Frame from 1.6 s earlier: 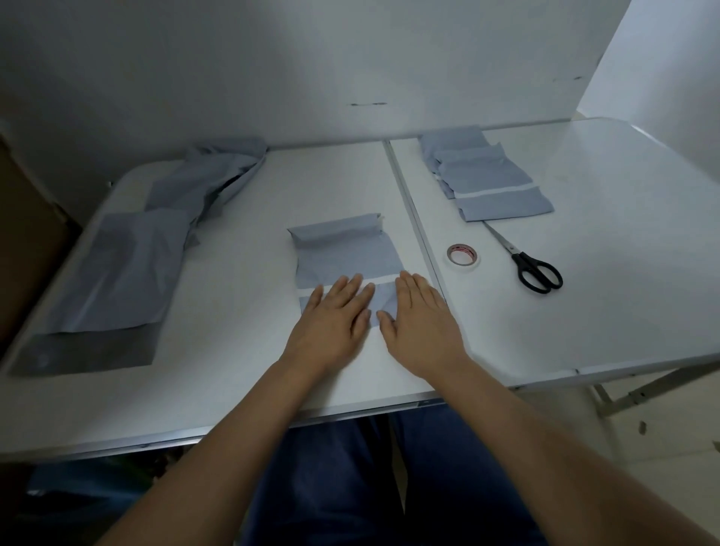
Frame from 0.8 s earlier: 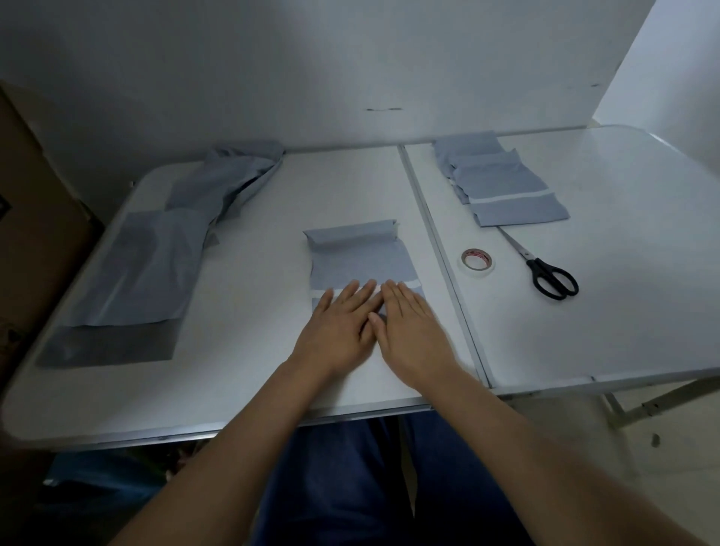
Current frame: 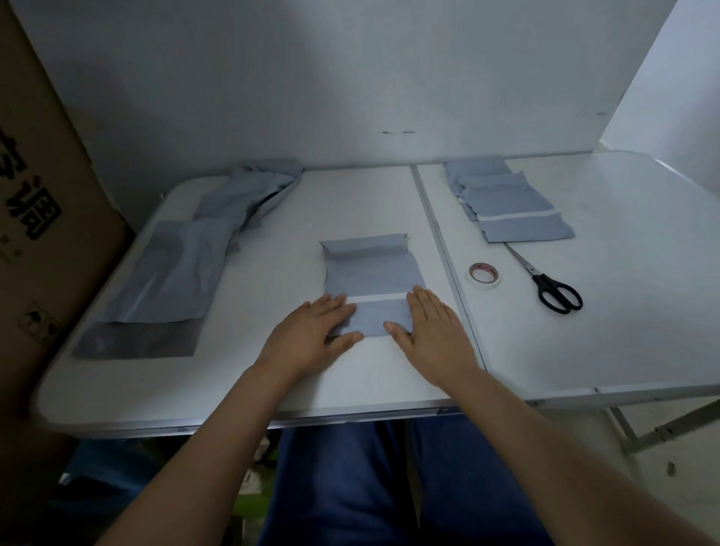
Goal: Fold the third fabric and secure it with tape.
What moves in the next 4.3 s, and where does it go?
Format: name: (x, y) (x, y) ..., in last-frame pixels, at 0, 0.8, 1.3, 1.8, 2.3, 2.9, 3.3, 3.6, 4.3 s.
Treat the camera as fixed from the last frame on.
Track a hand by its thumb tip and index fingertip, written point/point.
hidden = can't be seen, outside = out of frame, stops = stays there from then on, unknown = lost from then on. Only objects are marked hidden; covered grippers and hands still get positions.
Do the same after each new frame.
folded gray mailer bag with white tape strip: (371, 281) (374, 270) (377, 265) (403, 234) (519, 147) (526, 220) (531, 233) (534, 229) (544, 223)
left hand: (359, 332)/(351, 298) (356, 292)/(360, 288) (333, 280)/(338, 282) (366, 223)/(365, 228) (478, 129)/(474, 137) (490, 245)/(502, 234) (480, 216)/(490, 200) (492, 218)/(494, 200) (525, 225)/(530, 209)
right hand: (389, 322)/(412, 289) (427, 304)/(416, 292) (430, 294)/(426, 300) (465, 219)/(455, 220) (571, 141)/(561, 141) (581, 229)/(567, 232) (591, 245)/(573, 239) (592, 243)/(574, 237) (579, 207)/(564, 196)

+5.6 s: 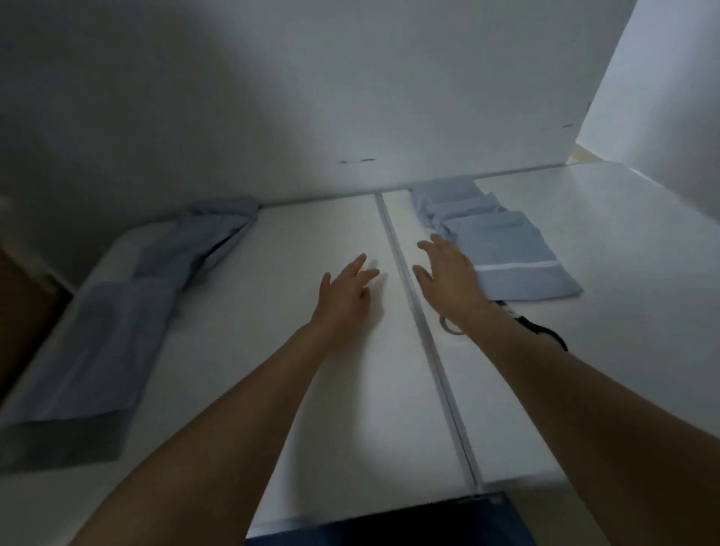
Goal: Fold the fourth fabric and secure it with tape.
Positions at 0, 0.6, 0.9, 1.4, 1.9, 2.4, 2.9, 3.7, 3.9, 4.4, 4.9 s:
gray mailer bag with dark flap: (84, 366) (84, 366) (86, 369) (282, 460) (340, 471) (332, 384) (322, 382) (324, 356) (325, 354) (324, 350) (323, 347)
left hand: (362, 288)/(376, 268) (174, 341)/(123, 315) (140, 351)/(152, 361) (320, 399)/(329, 400) (314, 396)/(303, 349) (326, 322)/(323, 288) (307, 341)/(309, 317) (312, 315)/(311, 290) (312, 313)/(310, 289) (276, 263)/(271, 287) (276, 296)/(279, 296)
right hand: (416, 266)/(422, 242) (271, 320)/(272, 296) (272, 330)/(272, 310) (313, 332)/(314, 321) (320, 388)/(312, 350) (348, 343)/(341, 333) (317, 344)/(328, 316) (320, 315)/(332, 295) (325, 315)/(335, 297) (317, 310)/(322, 282) (345, 318)/(335, 305)

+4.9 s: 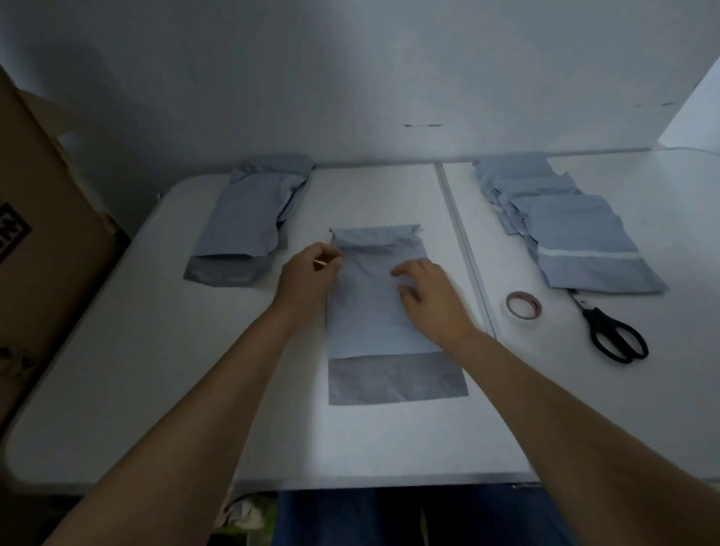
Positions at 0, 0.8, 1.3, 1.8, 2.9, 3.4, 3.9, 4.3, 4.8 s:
gray mailer bag with dark flap: (380, 315) (385, 301) (384, 295) (388, 308) stops
left hand: (338, 258)/(340, 259) (345, 359)/(346, 359) (357, 374)/(351, 336) (346, 357)/(352, 346) (336, 347)/(340, 346) (333, 348)/(337, 348) (344, 356)/(348, 341) (347, 359)/(347, 340) (349, 361)/(347, 341)
right hand: (406, 288)/(396, 274) (478, 353)/(434, 340) (441, 331)/(442, 340) (450, 335)/(465, 360) (445, 331)/(450, 316) (447, 334)/(451, 319) (460, 342)/(453, 317) (352, 383)/(356, 362) (396, 408)/(398, 356)

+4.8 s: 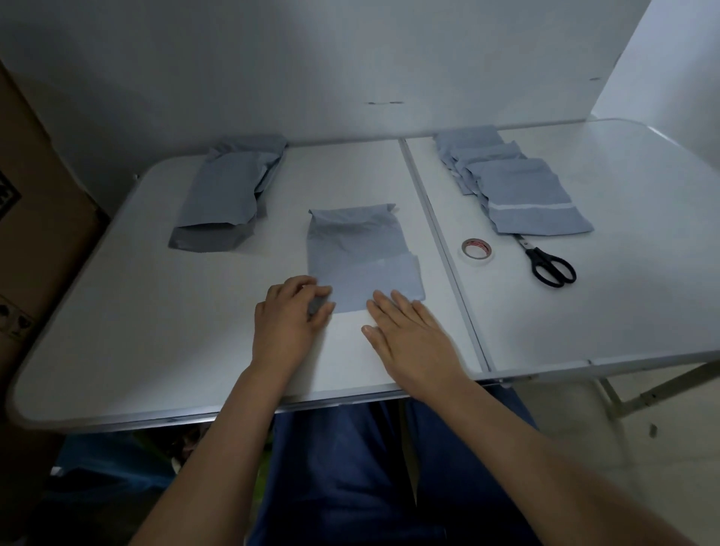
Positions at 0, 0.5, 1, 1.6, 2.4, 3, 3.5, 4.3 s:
gray mailer bag with dark flap: (362, 258) (363, 263) (358, 259) (359, 262) (354, 256) (350, 243) (356, 239) (344, 233)
roll of white tape: (476, 250) (476, 250) (476, 250) (476, 250) (476, 250) (476, 250) (476, 250) (415, 248)
left hand: (328, 303)/(325, 288) (329, 304)/(327, 291) (325, 299)/(326, 287) (347, 320)/(354, 292) (345, 297)/(357, 271) (356, 287)/(356, 258) (358, 293)/(357, 262) (375, 239)/(385, 225)
right hand: (369, 325)/(370, 294) (428, 321)/(416, 294) (370, 323)/(374, 287) (373, 328)/(377, 287) (374, 320)/(374, 279) (368, 286)/(374, 255) (369, 288)/(381, 256) (419, 255)/(417, 254)

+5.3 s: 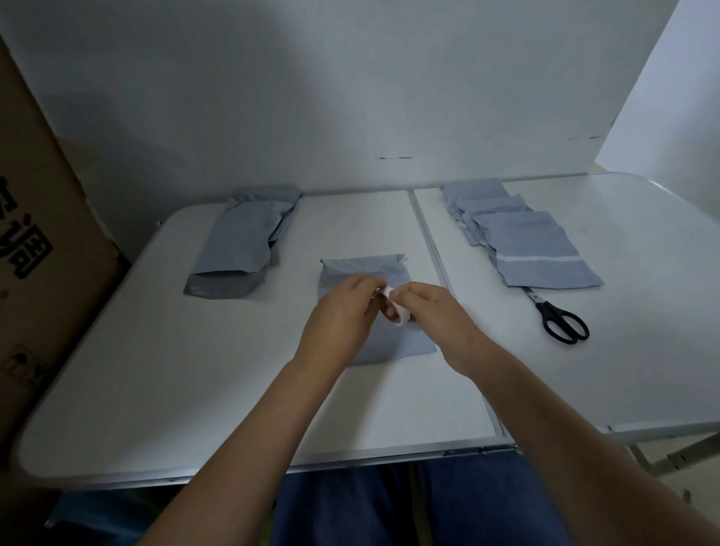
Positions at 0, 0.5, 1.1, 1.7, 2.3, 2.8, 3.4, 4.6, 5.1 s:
roll of white tape: (394, 306) (373, 294) (371, 302) (371, 309) (372, 300) (371, 261) (349, 262) (342, 289) (339, 282)
left hand: (376, 295)/(382, 287) (358, 284)/(363, 292) (370, 299)/(378, 327) (363, 303)/(359, 322) (356, 291)/(366, 290) (343, 258)/(346, 259) (328, 262)/(330, 268) (323, 293)/(324, 299) (322, 292)/(320, 299)
right hand: (387, 293)/(385, 311) (379, 289)/(361, 302) (381, 302)/(362, 312) (378, 303)/(360, 316) (370, 309)/(362, 309) (355, 277)/(361, 247) (343, 247)/(352, 252) (340, 286)/(344, 294) (342, 272)/(344, 289)

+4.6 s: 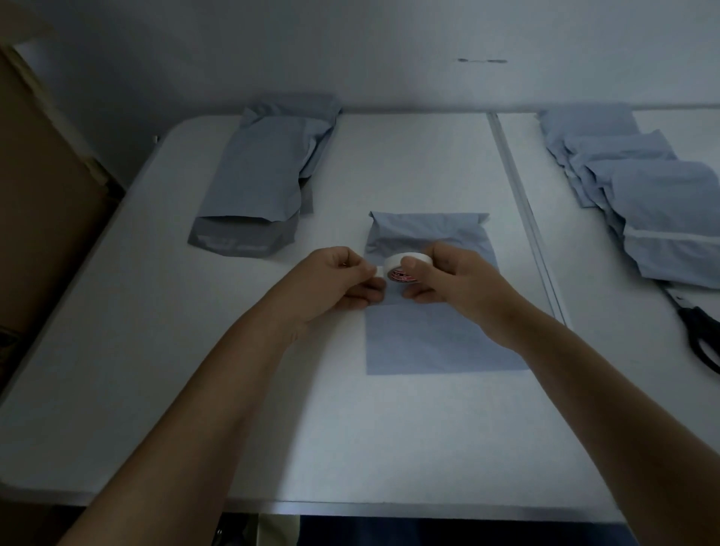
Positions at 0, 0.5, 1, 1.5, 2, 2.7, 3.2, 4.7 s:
roll of white tape: (407, 268) (405, 260) (420, 281) (426, 292) (424, 293) (418, 293) (415, 289) (411, 289)
left hand: (375, 267)/(375, 275) (374, 267)/(371, 276) (366, 282)/(363, 293) (368, 293)/(360, 310) (367, 294)/(360, 309) (364, 295)/(356, 308) (365, 296)/(357, 304) (360, 333)/(373, 317)
right hand: (403, 261)/(405, 271) (410, 244)/(410, 268) (413, 251)/(430, 286) (409, 272)/(434, 290) (405, 279)/(440, 294) (394, 282)/(427, 295) (389, 281)/(422, 295) (385, 288)/(421, 296)

